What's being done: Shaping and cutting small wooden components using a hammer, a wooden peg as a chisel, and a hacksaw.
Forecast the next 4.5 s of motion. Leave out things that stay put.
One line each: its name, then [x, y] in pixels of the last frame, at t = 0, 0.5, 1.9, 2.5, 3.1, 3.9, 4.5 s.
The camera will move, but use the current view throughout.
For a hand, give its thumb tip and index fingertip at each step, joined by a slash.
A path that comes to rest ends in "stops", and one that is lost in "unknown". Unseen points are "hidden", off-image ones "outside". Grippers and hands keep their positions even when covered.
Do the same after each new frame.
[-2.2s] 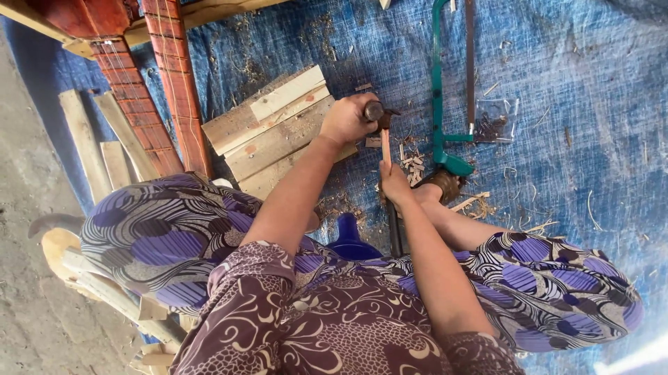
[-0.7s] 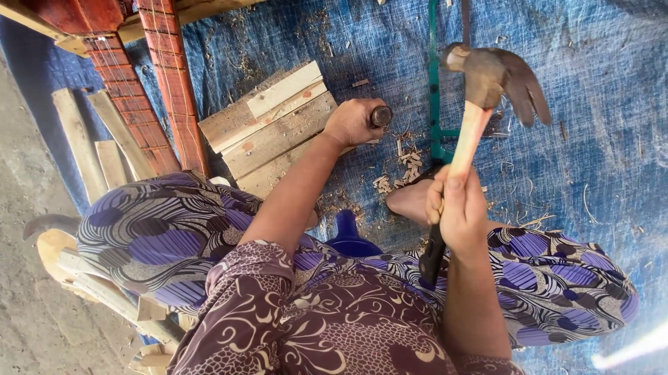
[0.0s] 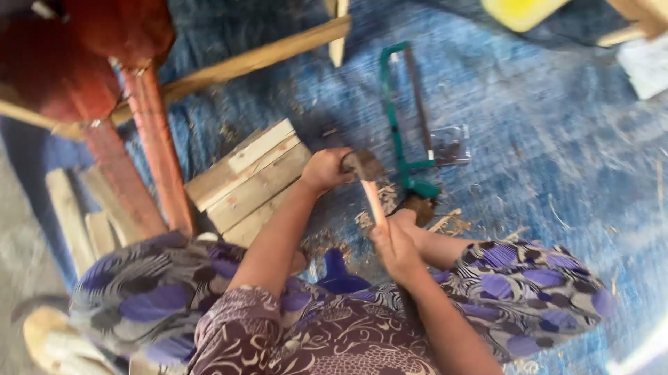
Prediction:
claw hammer with wooden handle and black grip: [376, 208] [363, 214] [423, 228] [388, 216] [399, 207] [366, 193] [369, 192]
chisel with dark wooden handle: [347, 164] [338, 166] [356, 166] [353, 165] [346, 158] [324, 145] [314, 126]
left hand: [350, 177]/[351, 160] [349, 178]/[347, 163] [351, 177]/[357, 161] [349, 176]/[357, 162] [346, 168]/[352, 153] [334, 156]/[327, 140] [327, 138]/[322, 128]
right hand: [377, 230]/[374, 239] [368, 230]/[369, 239] [408, 249]/[401, 250] [384, 230]/[380, 246] [396, 218]/[386, 233] [361, 192]/[363, 206] [368, 178]/[379, 179]

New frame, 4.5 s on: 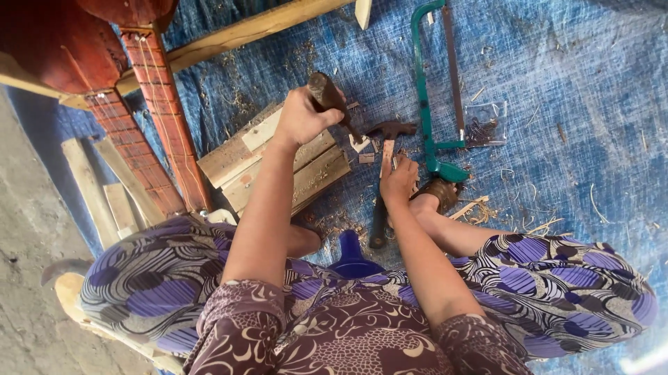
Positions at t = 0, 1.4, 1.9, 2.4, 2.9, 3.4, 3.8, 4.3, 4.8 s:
claw hammer with wooden handle and black grip: [386, 172] [379, 175] [379, 175] [379, 175] [379, 175] [379, 175] [379, 175] [374, 179] [388, 163]
chisel with dark wooden handle: [332, 102] [213, 173] [208, 169] [217, 171] [222, 184] [225, 187] [233, 186] [233, 185] [323, 132]
small reddish-brown wood block: [353, 105] [353, 105] hidden hidden hidden [362, 130] [353, 135] stops
left hand: [346, 117]/[340, 105] [243, 204]/[234, 150] [234, 195]/[222, 146] [243, 198]/[234, 153] [251, 209]/[238, 160] [252, 213]/[242, 163] [255, 211]/[249, 161] [256, 209]/[250, 160] [329, 148]/[334, 120]
right hand: [386, 159]/[398, 159] [366, 122]/[365, 108] [354, 174]/[350, 159] [360, 170]/[352, 153] [366, 163]/[367, 160] [366, 139]/[370, 128] [365, 163]/[368, 156] [368, 150]/[385, 136] [383, 154]/[388, 152]

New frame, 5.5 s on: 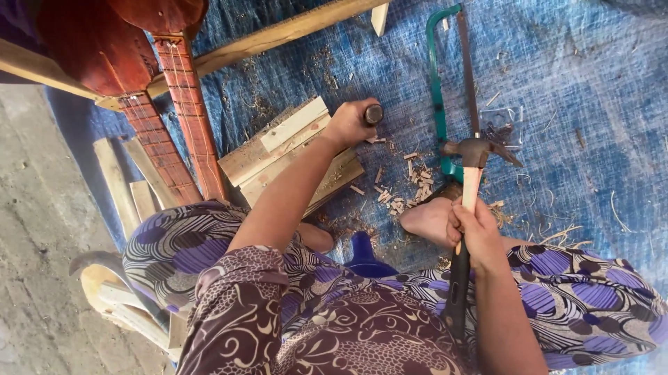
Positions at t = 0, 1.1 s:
right hand: [459, 205]/[457, 202] [446, 201]/[444, 201]

